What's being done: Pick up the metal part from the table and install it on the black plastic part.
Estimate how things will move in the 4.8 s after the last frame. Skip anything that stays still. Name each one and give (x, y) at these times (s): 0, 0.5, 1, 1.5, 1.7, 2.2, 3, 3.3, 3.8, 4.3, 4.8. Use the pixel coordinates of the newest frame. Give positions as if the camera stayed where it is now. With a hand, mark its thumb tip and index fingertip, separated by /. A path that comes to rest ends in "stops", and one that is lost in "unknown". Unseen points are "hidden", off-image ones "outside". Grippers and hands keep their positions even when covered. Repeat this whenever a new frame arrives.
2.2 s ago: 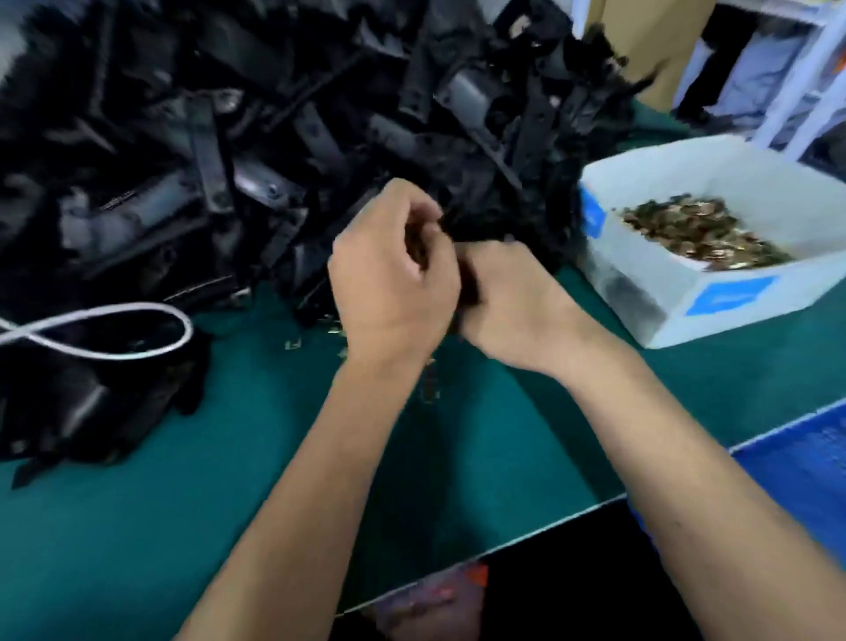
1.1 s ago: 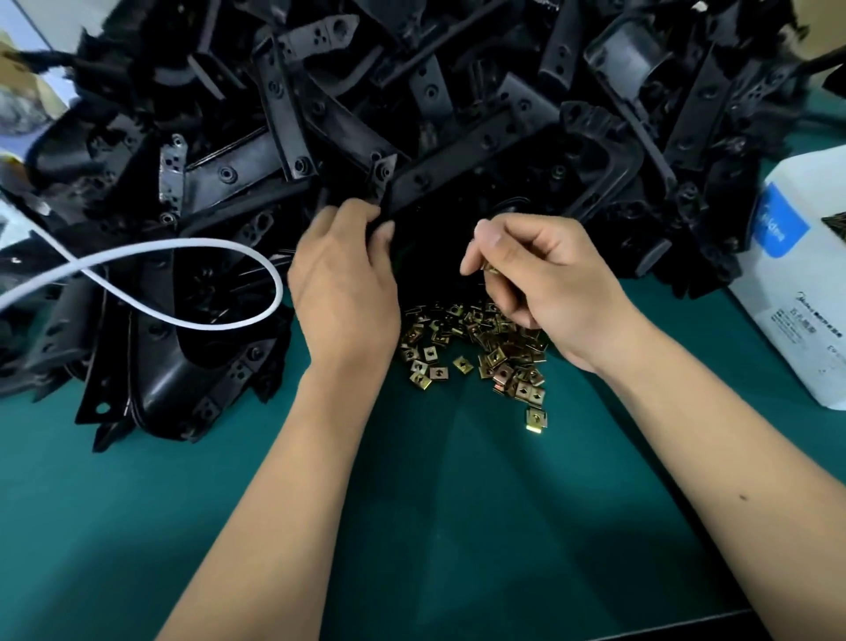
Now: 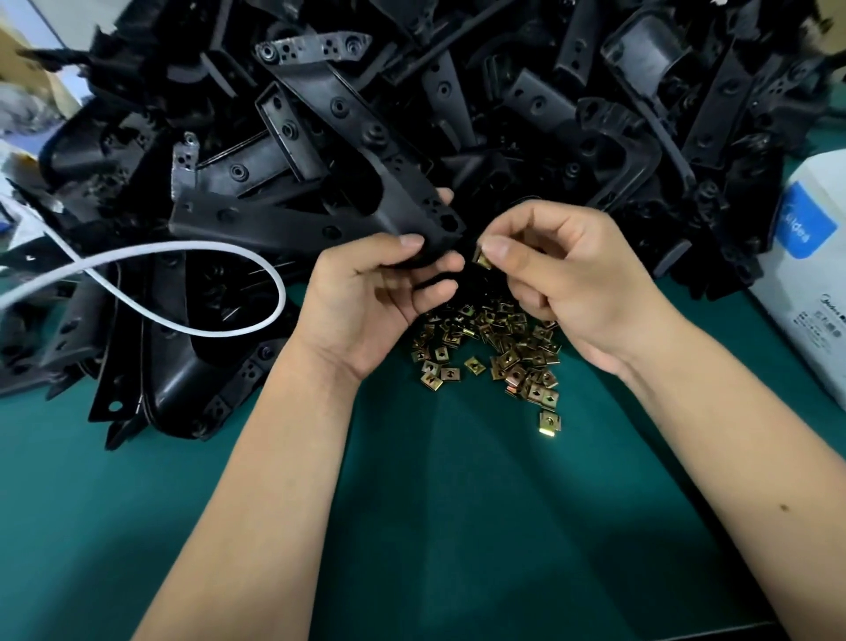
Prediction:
black plastic bracket: (337, 231) (370, 219) (368, 217) (371, 220) (365, 219) (349, 216) (372, 229) (375, 233) (385, 236) (389, 249) (310, 225)
brass metal clip: (482, 259) (492, 247) (491, 243) (467, 388) stops
brass metal clip: hidden hidden hidden hidden hidden (431, 378) (470, 246) (466, 250) (471, 258) (434, 231) (399, 205)
left hand: (425, 244)/(453, 216) (441, 239)/(452, 240) (444, 245)/(448, 241) (448, 241)/(455, 231) (441, 241)/(447, 233) (428, 231)/(424, 233) (455, 257)/(467, 251) (460, 270)/(458, 252) (457, 272)/(462, 260) (479, 284)/(462, 264) (405, 222)/(396, 216)
right hand: (491, 246)/(489, 252) (502, 250)/(483, 233) (494, 236)/(488, 225) (486, 232)/(491, 273) (455, 308)/(462, 310) (414, 395)/(415, 368) (482, 248)/(476, 244) (476, 251)/(475, 252) (475, 255)/(489, 241) (478, 261)/(494, 242) (407, 382)/(396, 351)

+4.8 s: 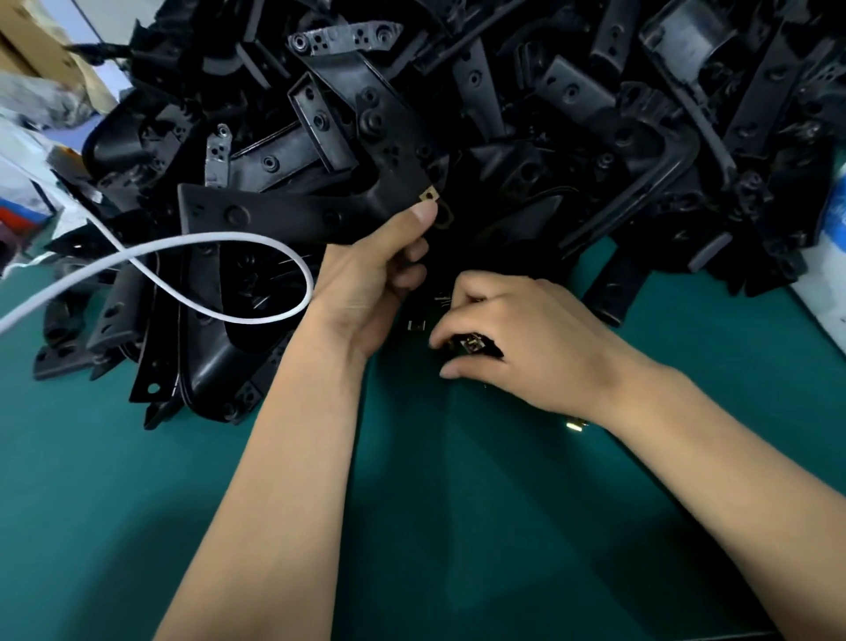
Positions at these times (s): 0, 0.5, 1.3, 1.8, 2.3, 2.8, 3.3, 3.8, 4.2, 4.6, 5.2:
black plastic bracket: (341, 215) (359, 217) (410, 231) (432, 237) (433, 243) (423, 239) (424, 242) (428, 233) (421, 249) (399, 228) (442, 227)
brass metal clip: (430, 196) (449, 218) (497, 263) (519, 279) (523, 285) (509, 283) (511, 293) (497, 281) (498, 302) (468, 267) (452, 280)
brass metal clip: hidden hidden (520, 232) (535, 218) (533, 226) (517, 225) (508, 236) (508, 225) (499, 247) (474, 204) (500, 246)
left hand: (435, 212)/(425, 207) (444, 214)/(439, 227) (493, 261)/(513, 263) (519, 273)/(513, 269) (508, 281)/(512, 286) (512, 277)/(516, 282) (504, 287)/(496, 308) (502, 270)/(517, 296) (494, 295)/(500, 303) (477, 263)/(490, 271) (475, 235)/(485, 285)
right hand: (433, 372)/(422, 342) (446, 344)/(456, 329) (533, 232)/(517, 218) (542, 210)/(587, 209) (538, 212)/(583, 226) (529, 212)/(524, 246) (517, 219)/(514, 256) (522, 218)/(503, 249) (503, 236)/(508, 271) (600, 161)/(503, 228) (510, 239)/(491, 179)

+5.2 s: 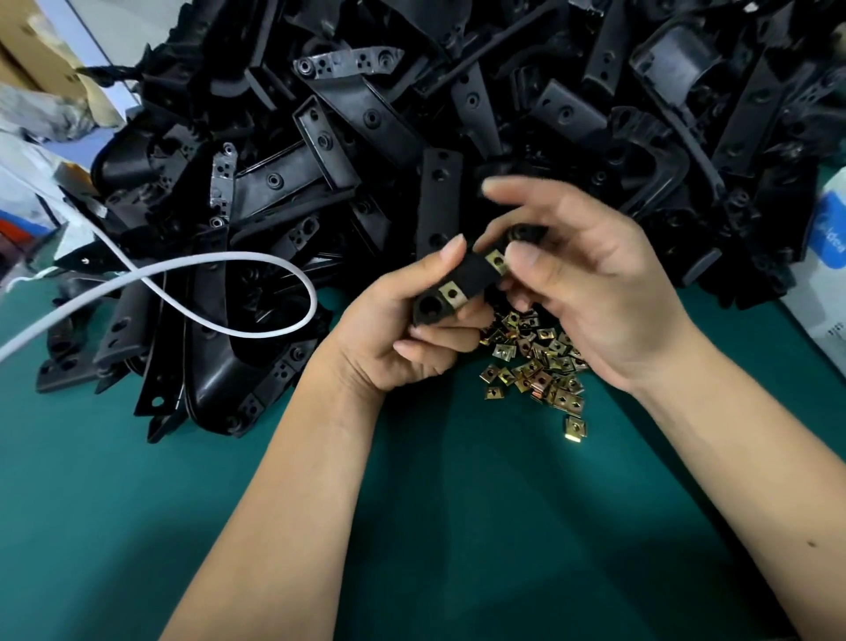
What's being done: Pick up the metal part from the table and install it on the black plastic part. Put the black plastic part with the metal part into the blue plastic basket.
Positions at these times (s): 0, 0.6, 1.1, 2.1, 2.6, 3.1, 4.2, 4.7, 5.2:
black plastic bracket: (443, 244) (451, 252) (519, 202) hidden hidden hidden hidden hidden hidden
black plastic bracket: (661, 174) (661, 174) (661, 174) hidden hidden hidden (367, 161) (311, 214) (327, 208)
brass metal clip: (452, 295) (421, 316) hidden hidden hidden hidden hidden hidden hidden
brass metal clip: (498, 263) (471, 305) (520, 263) hidden hidden hidden hidden hidden hidden
left hand: (475, 253)/(484, 300) (456, 273)/(437, 289) (487, 240)/(466, 166) unknown
right hand: (508, 256)/(490, 199) (467, 317)/(469, 280) (513, 279)/(514, 242) unknown

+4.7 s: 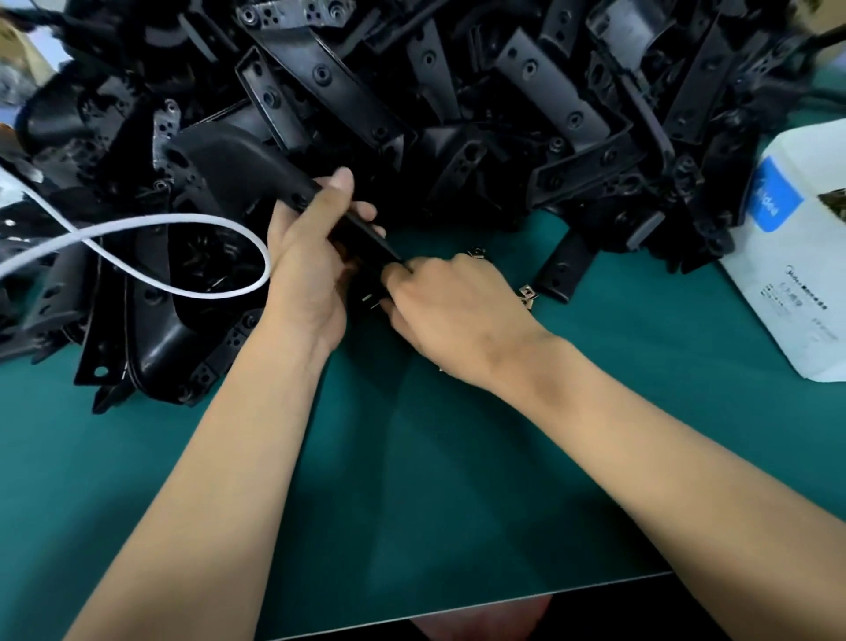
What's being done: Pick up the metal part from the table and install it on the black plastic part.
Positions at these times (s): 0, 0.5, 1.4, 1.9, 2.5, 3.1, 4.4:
black plastic bracket: (264, 178) (281, 174) (378, 216) (399, 249) (361, 254) (412, 265) (434, 250)
brass metal clip: hidden (410, 231) (438, 220) (442, 216) (447, 211) (433, 218) (416, 224)
left hand: (346, 180)/(340, 190) (327, 194)/(332, 195) (400, 226)/(355, 282) (426, 280)/(419, 247) (354, 197)/(385, 247) (412, 239)/(381, 293) (437, 245)/(421, 208)
right hand: (386, 294)/(400, 285) (411, 210)/(411, 241) (442, 209)/(442, 231) (438, 230)/(442, 244) (446, 229)/(438, 206) (444, 211)/(435, 217) (421, 226)/(410, 248)

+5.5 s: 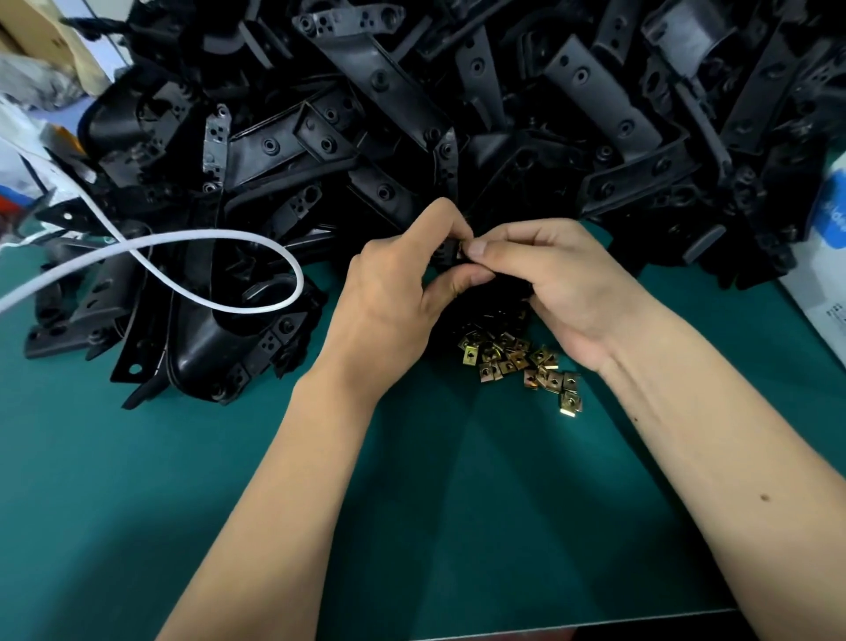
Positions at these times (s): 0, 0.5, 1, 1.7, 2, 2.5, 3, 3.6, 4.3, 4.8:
black plastic bracket: (478, 264) (481, 253) (481, 261) (426, 249) (391, 218) (387, 216) (450, 271) (454, 278) (450, 269) (445, 260)
brass metal clip: (463, 250) (461, 237) (454, 247) (405, 235) (367, 209) (366, 209) (429, 255) (431, 262) (431, 256) (425, 248)
brass metal clip: hidden hidden hidden hidden hidden hidden (479, 250) (483, 273) (472, 274) (468, 260)
left hand: (487, 254)/(459, 247) (487, 251)/(468, 235) (479, 257)/(460, 245) (438, 250)/(402, 236) (401, 216)/(368, 214) (401, 211)/(366, 212) (492, 297)/(426, 253) (492, 308)/(428, 261) (494, 292)/(418, 257) (463, 284)/(411, 255)
right hand: (466, 249)/(461, 264) (488, 228)/(481, 248) (518, 246)/(483, 244) (494, 254)/(507, 233) (482, 274)/(475, 268) (419, 325)/(426, 321) (488, 247)/(462, 239) (487, 266)/(472, 259) (476, 267)/(466, 259) (462, 286)/(453, 251)

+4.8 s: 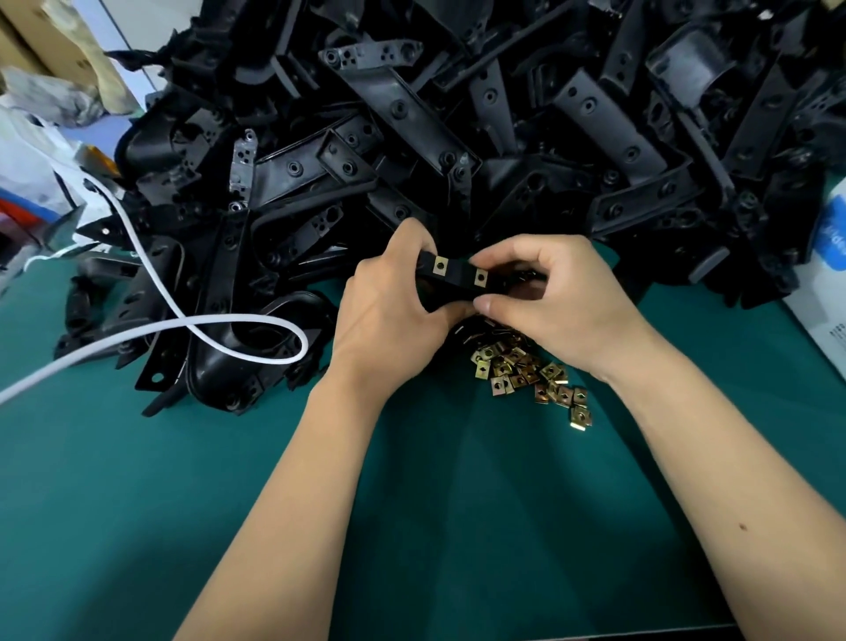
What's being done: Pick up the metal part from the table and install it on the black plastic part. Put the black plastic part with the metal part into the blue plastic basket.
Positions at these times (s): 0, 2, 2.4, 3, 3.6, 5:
black plastic bracket: (459, 278) outside hidden hidden hidden hidden
black plastic bracket: (398, 210) (398, 210) (398, 210) (398, 210) (422, 211) (486, 193)
left hand: (476, 300)/(427, 272) outside unknown
right hand: (475, 303)/(467, 269) outside unknown

